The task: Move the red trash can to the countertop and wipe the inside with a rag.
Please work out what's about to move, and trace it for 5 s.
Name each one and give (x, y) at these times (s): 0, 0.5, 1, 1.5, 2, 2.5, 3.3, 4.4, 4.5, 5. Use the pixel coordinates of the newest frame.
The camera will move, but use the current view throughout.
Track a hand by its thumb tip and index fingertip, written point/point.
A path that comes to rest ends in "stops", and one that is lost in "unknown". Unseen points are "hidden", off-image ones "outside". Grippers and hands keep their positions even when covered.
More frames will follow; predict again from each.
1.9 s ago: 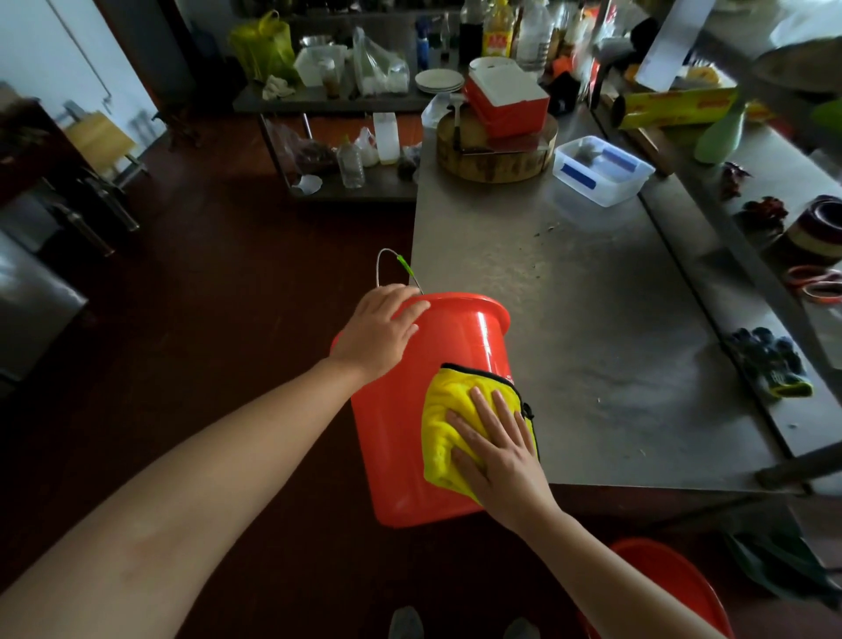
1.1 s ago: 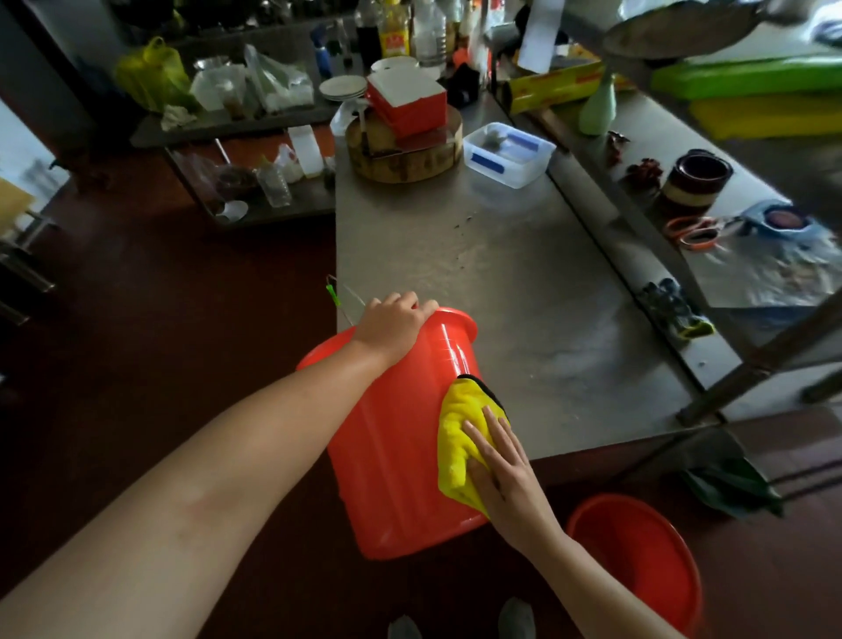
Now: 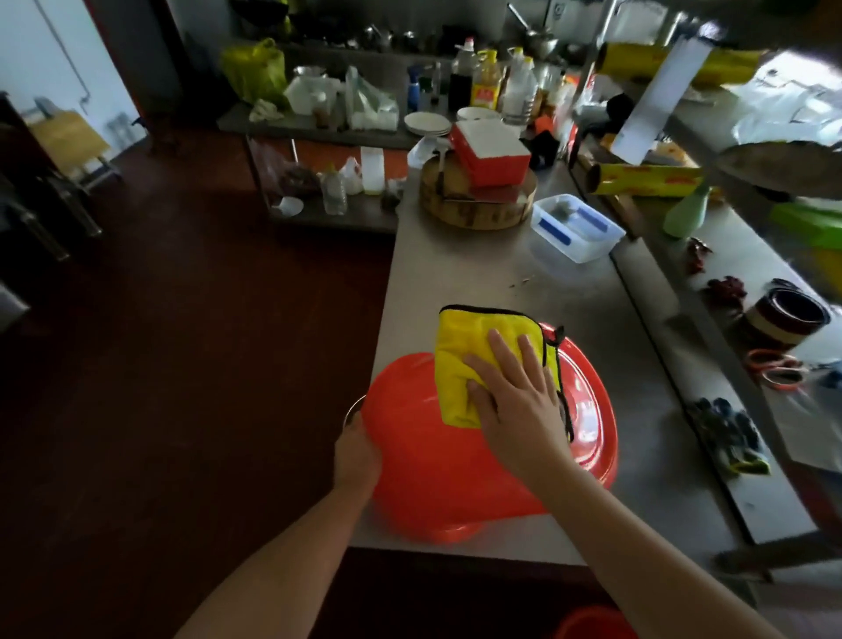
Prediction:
red plastic bucket: (480, 435) (452, 430) (441, 446) (456, 453) (454, 450) (456, 449) (467, 454) (478, 457) stops
yellow rag with black trim: (497, 366) (456, 368) (473, 397) (482, 393) (470, 392) (512, 406) (525, 418) (504, 438) (529, 438) (505, 457)
left hand: (366, 428)/(370, 415) (378, 400)/(395, 397) (395, 390)/(382, 366) (394, 409)/(374, 380) (395, 412)/(380, 383) (401, 411)/(389, 382) (412, 418)/(404, 387) (417, 419)/(408, 389) (419, 418)/(410, 388) (426, 426)/(410, 393)
right hand: (470, 383)/(463, 357) (439, 380)/(435, 361) (426, 403)/(433, 373) (419, 383)/(438, 350) (407, 377)/(424, 345) (456, 388)/(477, 356) (461, 401)/(481, 366) (443, 426)/(454, 391) (471, 422)/(486, 387) (435, 439)/(444, 406)

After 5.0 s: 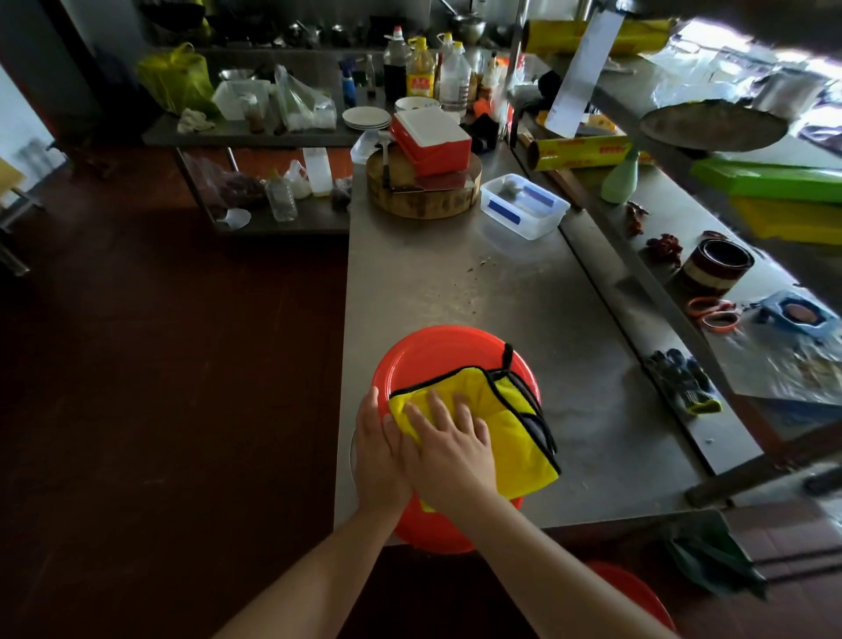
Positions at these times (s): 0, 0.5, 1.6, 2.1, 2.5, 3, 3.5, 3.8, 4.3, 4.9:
yellow rag with black trim: (476, 435) (505, 430) (483, 431) (475, 407) (488, 421) (489, 393) (502, 429) (492, 377) (514, 441) (507, 378)
left hand: (398, 418)/(378, 388) (391, 412)/(378, 384) (394, 412)/(380, 386) (391, 412)/(378, 389) (392, 412)/(380, 387) (393, 413)/(379, 386) (397, 410)/(379, 382) (407, 418)/(387, 382) (432, 444)/(387, 384) (438, 451)/(387, 384)
right hand: (405, 429)/(412, 395) (452, 420)/(465, 383) (416, 419)/(415, 398) (412, 406)/(409, 384) (426, 416)/(423, 392) (432, 390)/(430, 369) (442, 423)/(441, 398) (433, 365)/(434, 346) (456, 440)/(450, 424) (455, 361)/(456, 342)

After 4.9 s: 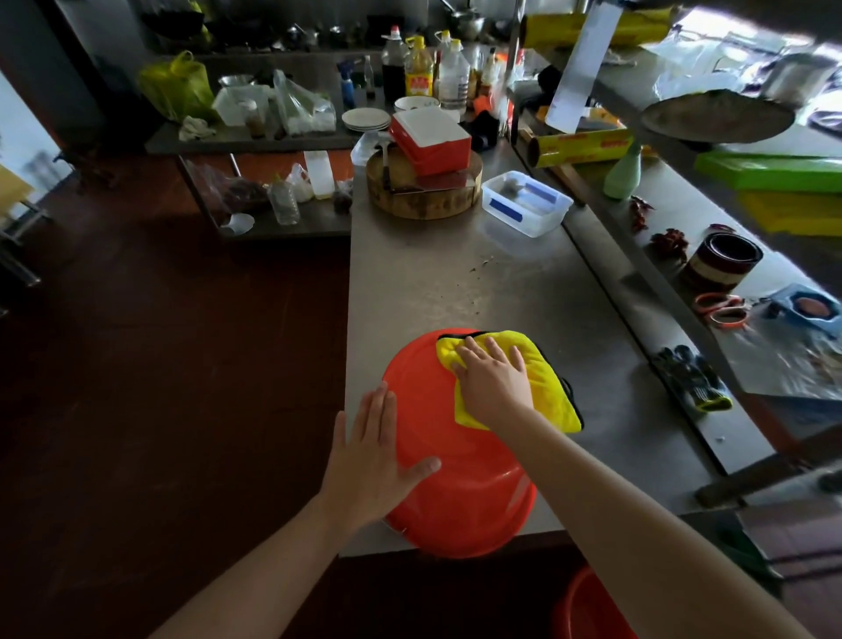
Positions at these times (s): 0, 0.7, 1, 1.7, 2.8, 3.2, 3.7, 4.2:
yellow rag with black trim: (509, 382) (526, 396) (528, 411) (488, 442) (513, 383) (534, 416) (502, 462) (451, 383)
left hand: (439, 459)/(388, 391) (441, 458)/(389, 390) (439, 459)/(388, 393) (430, 462)/(384, 396) (437, 463)/(388, 395) (439, 464)/(388, 396) (429, 462)/(386, 395) (419, 478)/(388, 413)
right hand: (456, 366)/(457, 347) (478, 375)/(479, 361) (488, 398)/(489, 378) (427, 437)/(421, 410) (456, 365)/(467, 344) (487, 399)/(500, 377) (461, 440)/(471, 432) (384, 379)/(388, 363)

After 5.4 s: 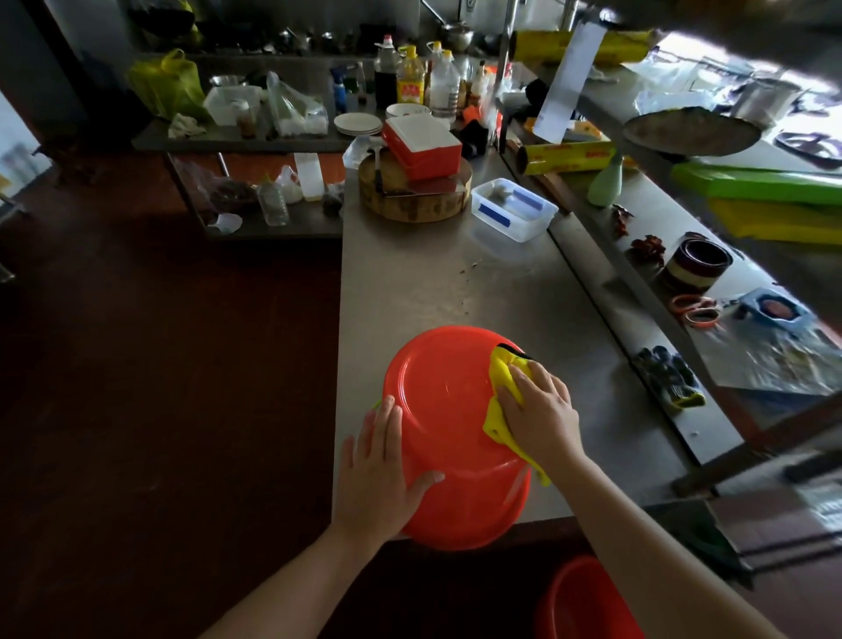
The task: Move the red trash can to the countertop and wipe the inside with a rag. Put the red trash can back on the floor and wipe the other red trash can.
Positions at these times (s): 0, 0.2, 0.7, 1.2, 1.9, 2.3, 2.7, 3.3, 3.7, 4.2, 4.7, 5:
yellow rag with black trim: (516, 406) (517, 431) (501, 467) (456, 429) (476, 358) (497, 373) (492, 374) (553, 361) (634, 372) (704, 418) (669, 433) (679, 412)
left hand: (446, 470)/(394, 406) (446, 470)/(393, 407) (420, 467)/(385, 394) (401, 459)/(381, 392) (389, 440)/(381, 392) (428, 402)/(433, 375) (459, 404)/(466, 387) (523, 341)/(528, 302) (605, 333)/(599, 312) (657, 366)/(658, 351) (635, 388)/(639, 386) (639, 386)/(648, 384)
right hand: (502, 390)/(509, 369) (506, 412)/(513, 392) (453, 458)/(453, 423) (414, 432)/(393, 408) (450, 344)/(438, 332) (456, 378)/(458, 344) (497, 412)/(490, 382) (554, 336)/(557, 332) (646, 342)/(651, 303) (720, 386)/(712, 370) (705, 437)/(698, 419) (691, 450)/(697, 427)

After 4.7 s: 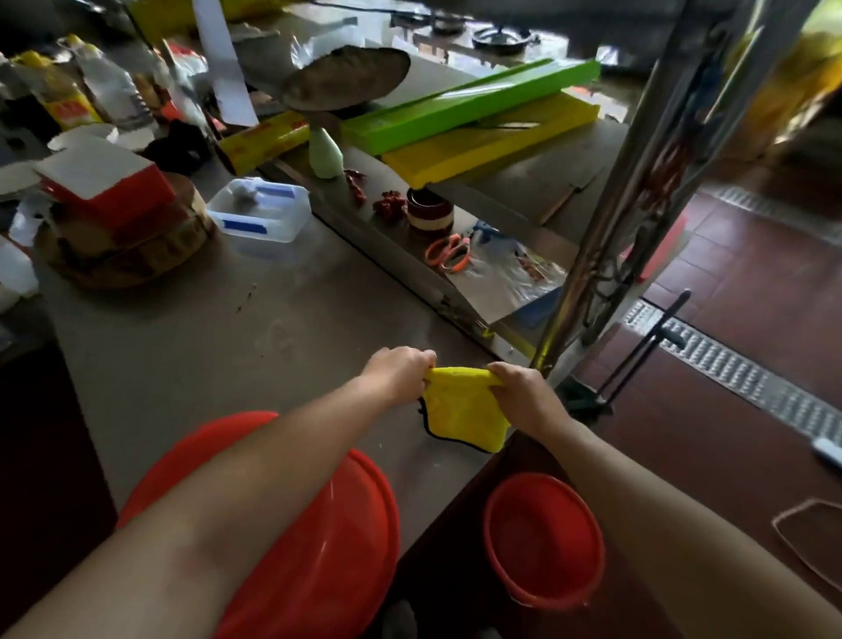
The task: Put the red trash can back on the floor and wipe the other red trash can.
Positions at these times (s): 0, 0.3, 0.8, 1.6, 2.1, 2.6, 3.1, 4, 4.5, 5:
red plastic bucket: (270, 540) (270, 540) (270, 540) (283, 535) (249, 565) outside outside outside outside outside
yellow rag with black trim: (464, 406) (474, 379) (440, 454) stops
left hand: (421, 375)/(426, 369) (429, 364)/(438, 355) (386, 384)/(387, 374) (199, 537)/(103, 524) outside/(23, 636) outside outside outside/(212, 555) outside outside
right hand: (496, 385)/(486, 370) (493, 403)/(489, 377) (419, 449)/(426, 426) (264, 488)/(301, 433) (223, 552)/(288, 497) outside outside/(244, 570) (303, 484)/(339, 436) (252, 580)/(268, 595) outside

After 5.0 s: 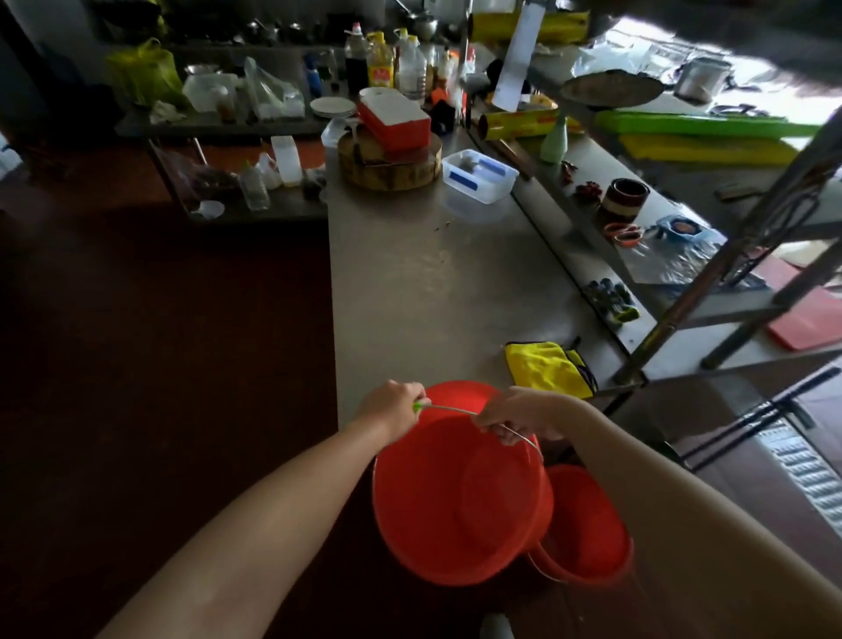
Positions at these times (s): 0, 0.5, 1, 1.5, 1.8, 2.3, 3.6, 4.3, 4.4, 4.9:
red plastic bucket: (460, 484) (466, 519) (465, 533) stops
red plastic bucket: (580, 524) (580, 524) (580, 524) (580, 524) (580, 524) (580, 524) (573, 525) (623, 526) (639, 525) (691, 548)
left hand: (431, 403)/(426, 406) (465, 469)/(463, 468) (467, 510)/(469, 509) (460, 513)/(462, 509) (467, 513)/(465, 513) (472, 564)/(466, 556) (548, 560)/(552, 558) (589, 553)/(595, 553) (601, 551)/(610, 550) (652, 546)/(668, 540)
right hand: (474, 427)/(484, 435) (506, 480)/(511, 484) (498, 507)/(492, 511) (487, 513)/(478, 515) (482, 508)/(479, 518) (499, 547)/(505, 563) (593, 585)/(586, 578) (669, 603)/(663, 584) (687, 590)/(680, 576) (776, 601)/(755, 574)

